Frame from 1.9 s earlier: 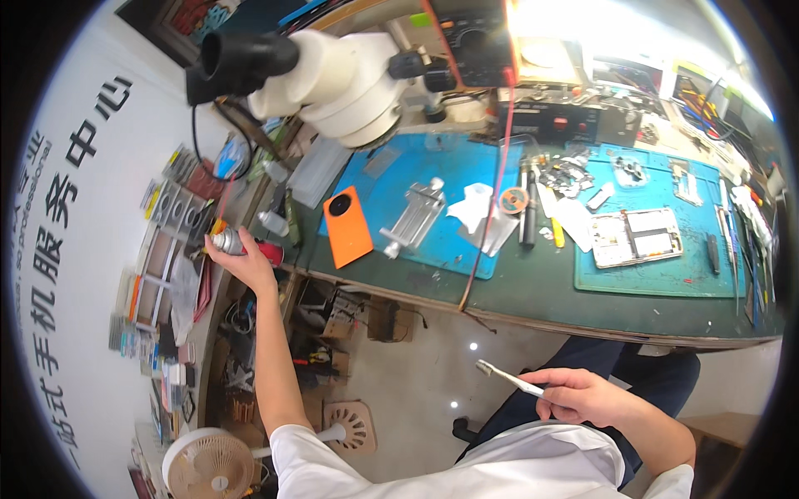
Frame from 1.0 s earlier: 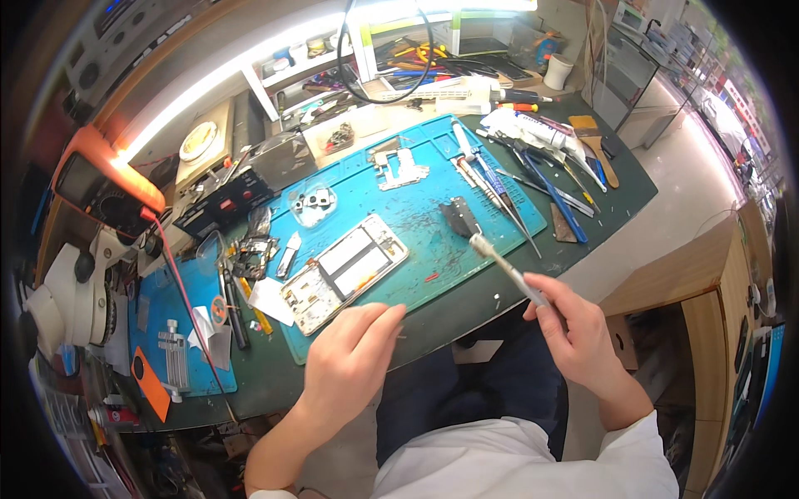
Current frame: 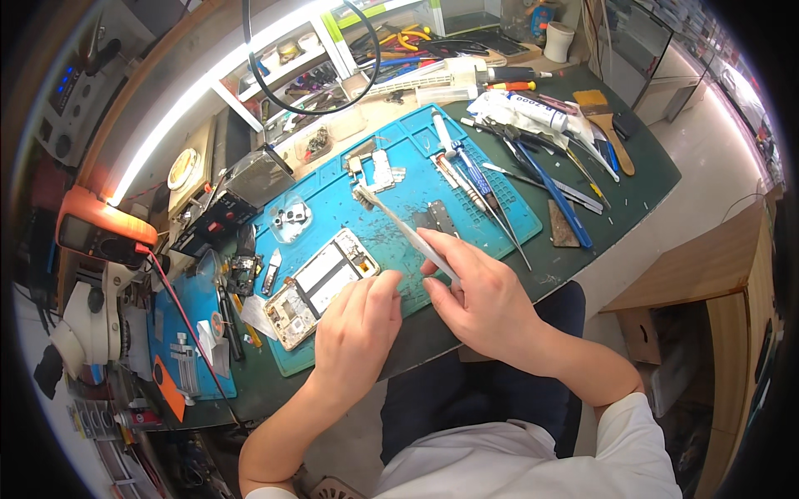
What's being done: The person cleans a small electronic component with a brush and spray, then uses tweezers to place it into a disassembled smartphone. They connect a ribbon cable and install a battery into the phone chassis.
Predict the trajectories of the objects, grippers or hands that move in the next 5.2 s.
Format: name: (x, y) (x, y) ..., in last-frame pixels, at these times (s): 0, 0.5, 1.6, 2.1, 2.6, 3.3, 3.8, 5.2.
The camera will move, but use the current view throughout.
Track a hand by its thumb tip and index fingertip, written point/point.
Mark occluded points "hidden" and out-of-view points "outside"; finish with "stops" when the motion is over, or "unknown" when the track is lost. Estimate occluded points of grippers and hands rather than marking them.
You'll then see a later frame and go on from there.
white toothbrush: (415, 240) (440, 261) (449, 305) (441, 307) (458, 282) (445, 303) (461, 272) (450, 297)
left hand: (392, 299)/(392, 274) (388, 323)/(388, 285) (394, 340)/(387, 297) (404, 342)/(395, 296) (397, 342)/(397, 300) (395, 345)/(396, 302) (395, 349)/(397, 304) (393, 353)/(398, 306)
right hand: (432, 286)/(425, 235) (469, 303)/(453, 256) (499, 342)/(459, 306) (497, 345)/(456, 310) (500, 336)/(460, 298) (505, 334)/(458, 305) (517, 312)/(470, 281) (514, 314)/(462, 293)

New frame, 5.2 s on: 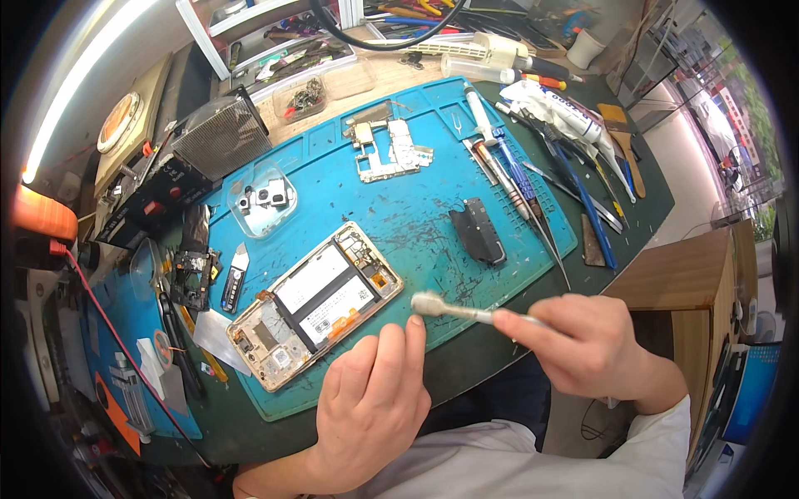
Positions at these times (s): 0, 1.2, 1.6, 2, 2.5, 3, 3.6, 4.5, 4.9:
white toothbrush: (477, 316) (552, 187) (538, 211) (556, 221) (497, 277) (471, 319) (477, 322) (498, 274) (522, 236)
left hand: (400, 379)/(412, 327) (444, 243)/(461, 196) (443, 232)/(460, 206) (419, 279)/(436, 266) (391, 350)/(393, 329) (407, 371)/(412, 327) (404, 376)/(415, 331) stops
right hand: (544, 335)/(501, 316) (566, 226)/(566, 212) (556, 255)/(558, 240) (568, 264)/(570, 249) (525, 321)/(527, 281) (535, 340)/(499, 320) (548, 328)/(510, 305) (545, 332)/(511, 305) (571, 272)/(550, 239)

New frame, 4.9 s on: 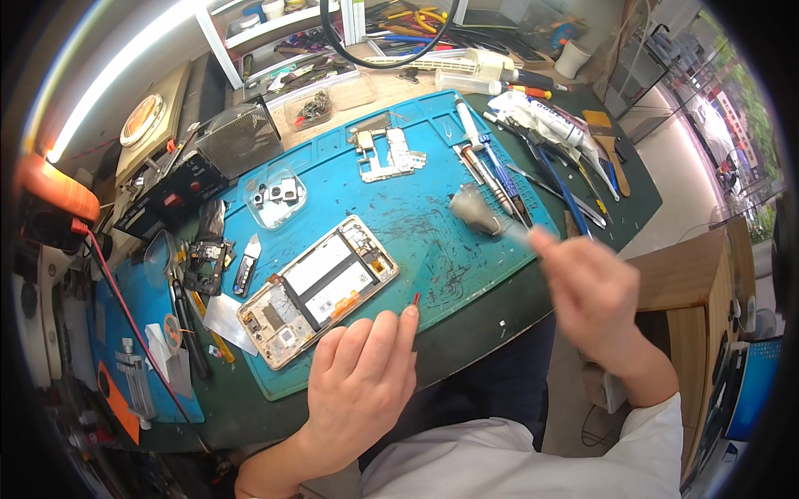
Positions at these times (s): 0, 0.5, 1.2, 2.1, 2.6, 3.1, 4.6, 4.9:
white toothbrush: (512, 230) (542, 192) stops
tiny red and black component: (416, 299) (421, 298) (396, 300) (372, 289) (367, 272) (338, 259) (420, 341) (421, 338)
left hand: (399, 359)/(410, 313) (404, 359)/(414, 315) (385, 318)/(375, 296) (354, 301)/(353, 296) (346, 287)/(359, 273) (319, 275)/(335, 267) (405, 346)/(408, 344) (407, 342)/(411, 344)
right hand: (558, 262)/(535, 230) (459, 288)/(433, 259) (420, 296)/(401, 246) (394, 307)/(375, 275) (389, 287)/(380, 270) (349, 268)/(336, 244) (432, 346)/(432, 328) (433, 345)/(432, 327)

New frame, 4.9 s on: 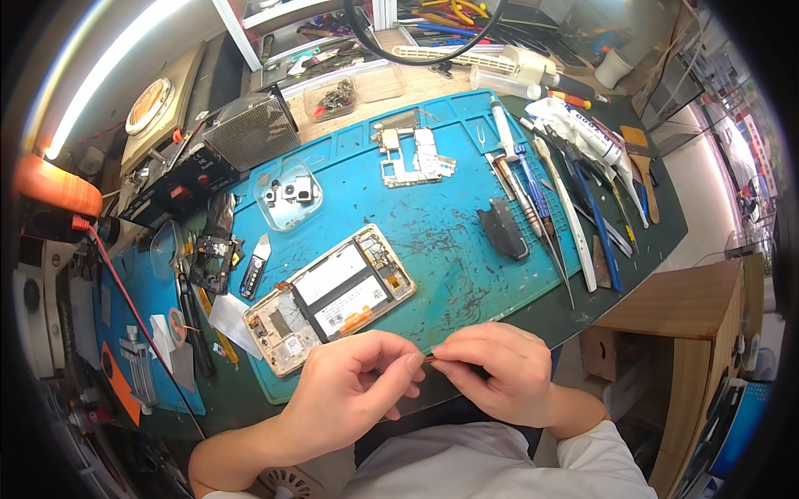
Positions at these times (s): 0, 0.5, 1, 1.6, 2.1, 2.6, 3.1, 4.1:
tiny red and black component: (428, 358) (428, 357) (429, 355) (445, 341) (427, 347) (420, 350) (417, 353) (413, 350)
left hand: (414, 361)/(417, 361) (411, 359)/(417, 356) (412, 362)/(416, 356) (404, 360)/(406, 349) (393, 358)/(400, 339) (389, 360)/(397, 339) (391, 364)/(401, 342) (403, 350)/(407, 340)
right hand: (439, 364)/(441, 349) (439, 360)/(443, 348) (441, 357)/(445, 345) (449, 344)/(460, 335) (438, 348)/(449, 345) (433, 354)/(444, 351) (428, 355)/(436, 353) (425, 355)/(428, 346)

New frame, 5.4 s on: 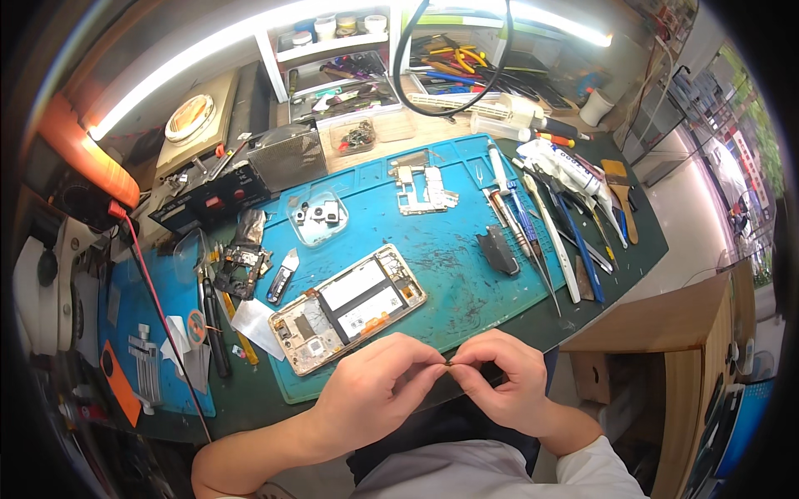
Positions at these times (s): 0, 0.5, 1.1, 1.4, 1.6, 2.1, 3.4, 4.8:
tiny red and black component: (448, 364) (453, 358) (438, 345) (435, 354) (436, 353) (459, 318) (419, 291) hidden
open smartphone chassis: (347, 308) (347, 308) (347, 308) (347, 308) (347, 308) (347, 308) (386, 355) (384, 355)
left hand: (436, 372)/(435, 363) (439, 369)/(439, 356) (425, 352)/(423, 316) (425, 351)/(419, 317) (424, 350)/(417, 316) (382, 319)/(356, 243) (393, 281)/(395, 273) (407, 289)/(401, 282)
right hand: (450, 369)/(456, 359) (451, 368)/(454, 355) (443, 358)/(441, 332) (437, 364)/(438, 347) (442, 360)/(443, 347) (467, 325)/(469, 306) (430, 294)/(430, 266) (518, 270)/(520, 254)

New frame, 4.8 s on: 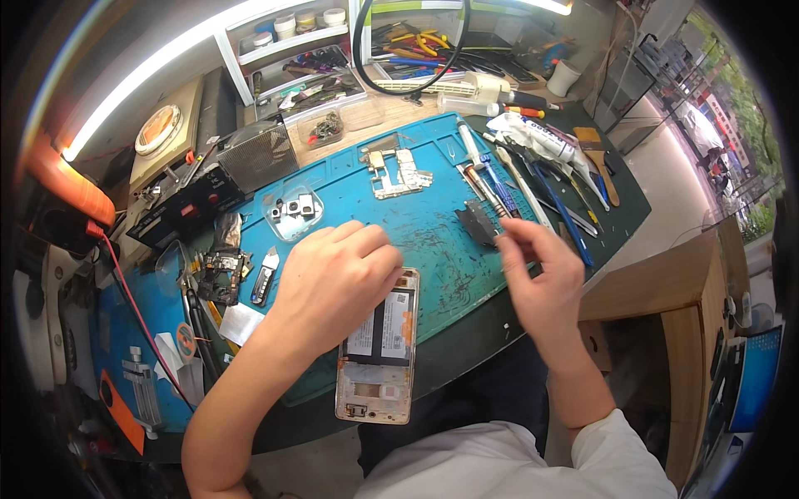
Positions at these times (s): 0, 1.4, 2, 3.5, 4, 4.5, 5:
open smartphone chassis: (378, 343) (375, 319) (367, 305) (369, 301) (373, 289) (374, 290) (379, 285)
long metal tweezers: (509, 212) (524, 236) (530, 283) (529, 292) stops
left hand: (393, 273)/(387, 267) (368, 341)/(362, 263) (396, 337)/(387, 264) (428, 354)/(426, 296) (426, 353)/(427, 274) (425, 351)/(428, 279) (427, 343)/(429, 279)
right hand: (504, 241)/(504, 225) (518, 239)/(517, 220) (480, 303)/(478, 273) (468, 305)/(470, 286) stops

